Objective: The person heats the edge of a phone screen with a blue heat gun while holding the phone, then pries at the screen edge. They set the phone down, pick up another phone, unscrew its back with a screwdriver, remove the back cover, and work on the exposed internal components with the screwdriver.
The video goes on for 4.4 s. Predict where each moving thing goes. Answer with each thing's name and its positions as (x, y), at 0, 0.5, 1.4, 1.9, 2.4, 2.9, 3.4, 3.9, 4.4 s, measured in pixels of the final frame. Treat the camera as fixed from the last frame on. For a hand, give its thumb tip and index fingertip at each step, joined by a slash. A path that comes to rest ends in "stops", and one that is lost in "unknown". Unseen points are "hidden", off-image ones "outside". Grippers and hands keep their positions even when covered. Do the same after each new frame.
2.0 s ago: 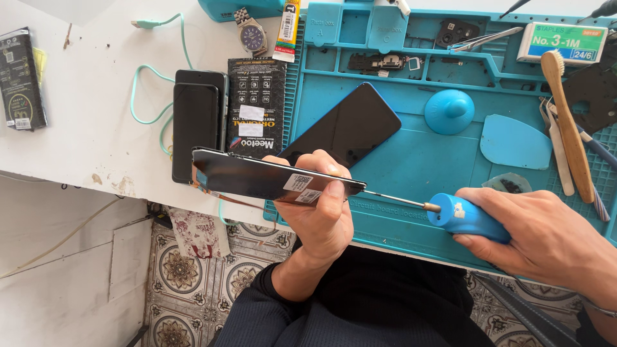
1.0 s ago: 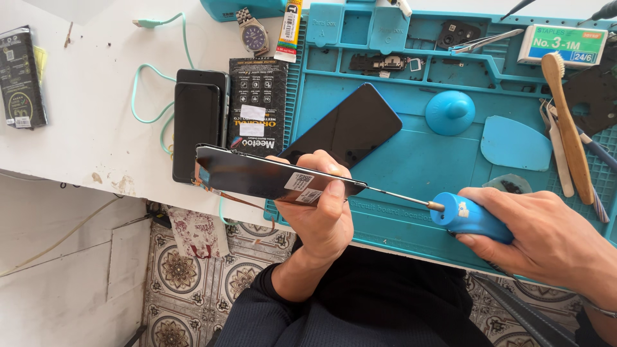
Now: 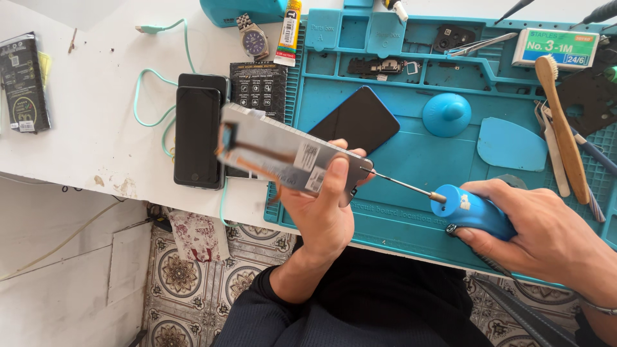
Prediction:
phone screen panel with orange flex cable: (289, 156) (283, 153) (276, 188) (274, 185) (274, 181) (283, 180) (287, 178) (287, 183) (289, 175)
left hand: (342, 163)/(324, 141) (353, 175)/(318, 142) (365, 191)/(335, 181) (362, 191)/(330, 180) (362, 191)/(329, 179) (365, 190)/(335, 180) (367, 191)/(339, 185) (367, 191)/(341, 183) (367, 189)/(347, 188)
right hand: (454, 236)/(458, 191) (455, 231)/(459, 190) (461, 244)/(451, 198) (458, 245)/(449, 198) (460, 246)/(447, 199) (454, 245)/(448, 197) stops

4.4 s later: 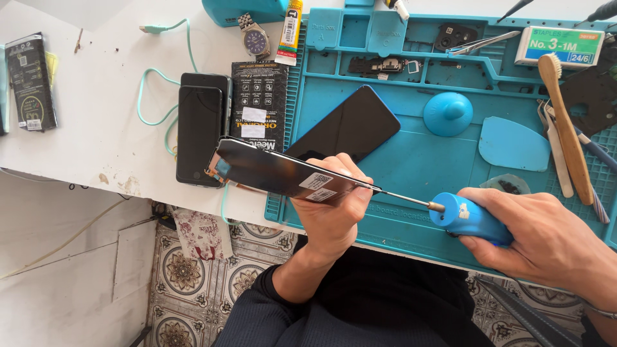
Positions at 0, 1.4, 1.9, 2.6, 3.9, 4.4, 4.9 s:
phone screen panel with orange flex cable: (291, 173) (306, 171) (321, 165) (358, 161) (375, 163) (379, 169) (372, 166)
blue electric tool with metal rod: (470, 218) (473, 215) (475, 212) (483, 202) (487, 200) (487, 197) (489, 191)
left hand: (369, 186)/(348, 185) (386, 189)/(379, 186) (398, 194)/(389, 195) (419, 201)/(413, 195) (407, 205)/(404, 184) (408, 210)/(405, 187) (405, 203)/(402, 182)
right hand: (462, 245)/(455, 195) (461, 240)/(457, 191) (461, 235)/(461, 188) (472, 224)/(479, 182) (477, 220)/(488, 175) (479, 215)/(491, 171) (479, 213)/(487, 168)

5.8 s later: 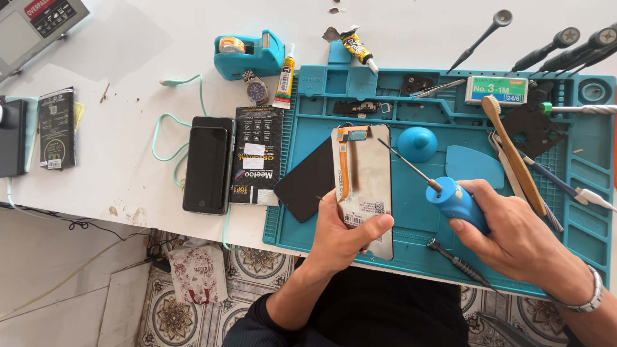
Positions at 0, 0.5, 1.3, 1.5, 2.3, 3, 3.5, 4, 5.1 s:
phone screen panel with orange flex cable: (363, 187) (353, 183) (365, 188) (366, 189) (286, 188) (351, 191) (360, 196) (360, 197) (349, 187)
left hand: (388, 218)/(385, 203) (375, 211)/(372, 191) (388, 220)/(385, 201) (391, 222)/(387, 201) (241, 202)/(309, 223) (376, 218)/(374, 209) (390, 216)/(389, 214) (391, 217)/(390, 217) (369, 207)/(380, 202)
right hand: (447, 224)/(452, 190) (445, 229)/(446, 194) (449, 219)/(455, 189) (449, 217)/(455, 187) (450, 214)/(461, 183) (458, 213)/(467, 181) (459, 220)/(464, 188) (462, 223)/(465, 191) (462, 218)/(469, 186)

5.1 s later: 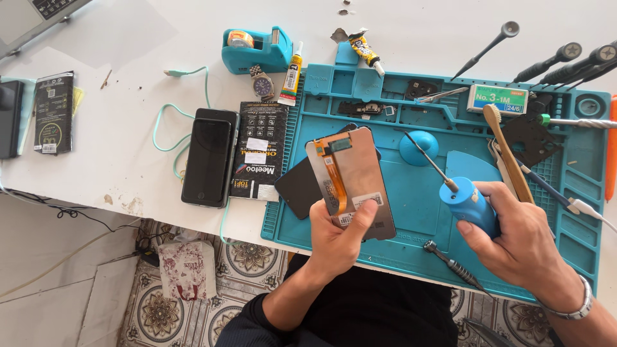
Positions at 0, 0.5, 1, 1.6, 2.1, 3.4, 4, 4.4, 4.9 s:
phone screen panel with orange flex cable: (352, 185) (342, 183) (323, 186) (252, 141) (251, 146) stops
blue electric tool with metal rod: (469, 207) (474, 189) outside (614, 176) (605, 171) (602, 206) stops
blue-edged smartphone: (301, 187) (301, 187) (301, 187) (301, 187) (301, 187) (326, 168) (331, 197) (323, 160) (316, 162)
small gray metal screwdriver: (453, 265) (453, 265) (453, 265) (453, 265) (453, 265) (453, 265) (439, 250) (436, 222) (419, 258)
left hand: (371, 206)/(382, 201) (344, 201)/(351, 194) (321, 206)/(322, 193) (248, 164)/(234, 136) (243, 155)/(218, 140) (333, 208)/(303, 155) (328, 230)/(332, 180) (333, 188)/(287, 147) (317, 184)/(284, 147)
right hand: (460, 221)/(468, 190) (455, 205)/(473, 177) (569, 189)/(615, 175) (583, 180)/outside (587, 180)/(584, 190) (340, 321)/(321, 294) (426, 255)/(436, 239) (421, 222)/(430, 206) (424, 291)/(427, 247)

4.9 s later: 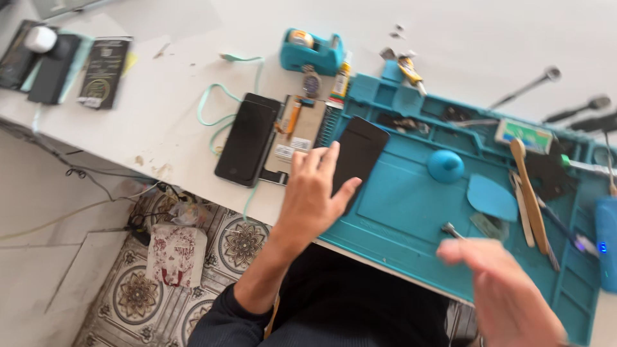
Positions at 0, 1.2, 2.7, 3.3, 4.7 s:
small black iPhone: (245, 143) (246, 128) (388, 88) (373, 90) (373, 90)
large smartphone in pale case: (263, 99) (263, 99) (263, 99) (263, 99) (434, 212)
left hand: (356, 181)/(333, 142) (263, 133)/(233, 115) (384, 107)/(393, 70) (281, 153)/(226, 112) (429, 217)/(417, 184)
right hand: (458, 282)/(465, 244) (524, 325)/(481, 246) (448, 271)/(444, 230) (435, 257)/(440, 228) (405, 253)/(479, 182)

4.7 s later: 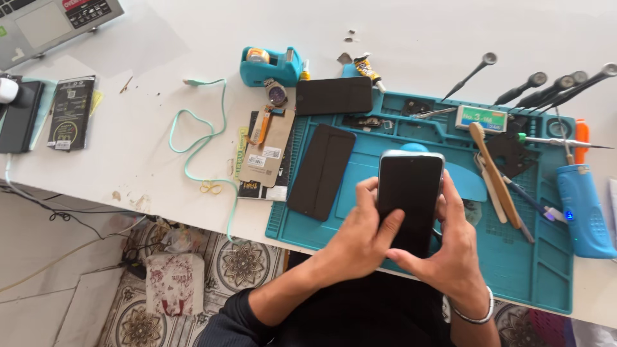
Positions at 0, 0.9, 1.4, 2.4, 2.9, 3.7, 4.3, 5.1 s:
small black iPhone: (334, 96) (349, 95) (308, 86) (275, 133) (261, 156) (323, 167) (333, 137) (363, 88)
large smartphone in pale case: (409, 204) (427, 197) (425, 198) (406, 200) (407, 195) (407, 197) (423, 196) (428, 192)
left hand: (400, 210)/(386, 180) (356, 121)/(337, 69) (293, 64)/(322, 87) (276, 119)/(287, 127) (281, 165)/(248, 148) (340, 182)/(307, 154) (345, 159)/(322, 117) (356, 111)/(371, 68)

